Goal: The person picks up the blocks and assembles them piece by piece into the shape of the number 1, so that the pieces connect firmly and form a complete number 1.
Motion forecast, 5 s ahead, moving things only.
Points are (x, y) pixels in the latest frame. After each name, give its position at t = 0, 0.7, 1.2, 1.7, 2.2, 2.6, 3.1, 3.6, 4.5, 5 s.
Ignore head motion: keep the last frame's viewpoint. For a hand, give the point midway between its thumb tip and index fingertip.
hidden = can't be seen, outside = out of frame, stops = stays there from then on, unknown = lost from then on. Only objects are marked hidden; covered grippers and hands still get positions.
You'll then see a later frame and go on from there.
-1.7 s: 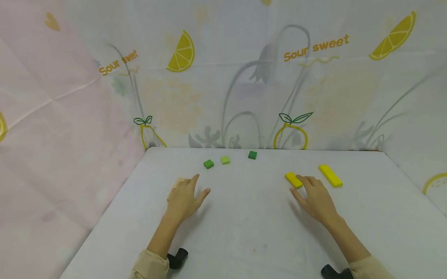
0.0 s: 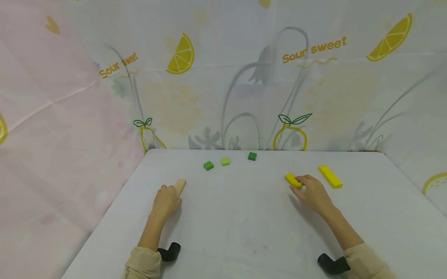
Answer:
plain wooden rectangular block: (177, 190) (182, 191) (186, 192) (193, 189) (207, 189) (216, 190) (226, 195) (233, 199) (244, 206) (251, 211)
left hand: (170, 198) (171, 200) (174, 198) (182, 194) (195, 192) (205, 194) (215, 198) (223, 201) (233, 208) (240, 213)

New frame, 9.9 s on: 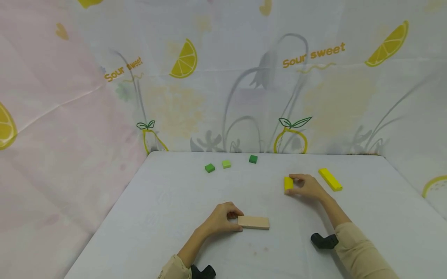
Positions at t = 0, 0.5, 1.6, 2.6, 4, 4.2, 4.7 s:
shorter yellow rectangular block: (288, 184) (288, 185) (280, 189) (269, 193) (258, 199) (257, 201) (256, 202)
right hand: (285, 185) (286, 186) (278, 189) (267, 195) (255, 201) (254, 202) (253, 204)

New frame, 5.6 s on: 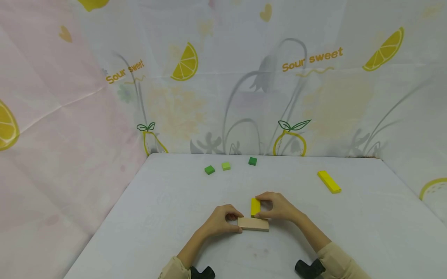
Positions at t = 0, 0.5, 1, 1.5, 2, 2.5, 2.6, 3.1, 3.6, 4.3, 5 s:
right hand: (252, 208) (252, 209) (251, 209) (252, 209) (254, 209) (253, 209) (253, 209) (254, 209) (263, 199) (292, 186) (307, 182)

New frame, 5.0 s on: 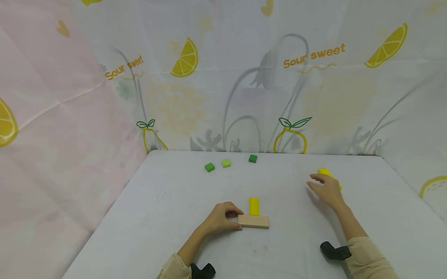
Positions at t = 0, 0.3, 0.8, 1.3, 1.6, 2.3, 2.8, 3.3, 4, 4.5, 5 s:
longer yellow rectangular block: (330, 178) (330, 178) (329, 179) (327, 179) (325, 178) (323, 178) (323, 177) (322, 177) (314, 177) (297, 175) (283, 176)
right hand: (307, 180) (316, 180) (324, 182) (326, 184) (323, 183) (323, 180) (322, 179) (321, 179) (313, 178) (294, 175) (282, 176)

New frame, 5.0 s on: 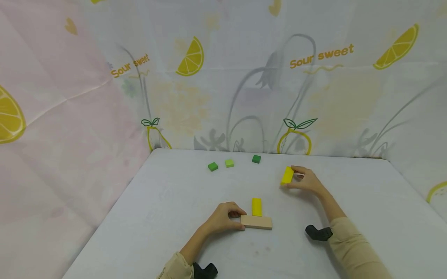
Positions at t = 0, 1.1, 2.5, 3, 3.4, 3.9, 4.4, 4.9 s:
longer yellow rectangular block: (287, 177) (268, 179) (258, 181) (257, 182) (257, 183) (256, 185) stops
right hand: (286, 177) (265, 179) (255, 181) (254, 183) (252, 182) (251, 185) stops

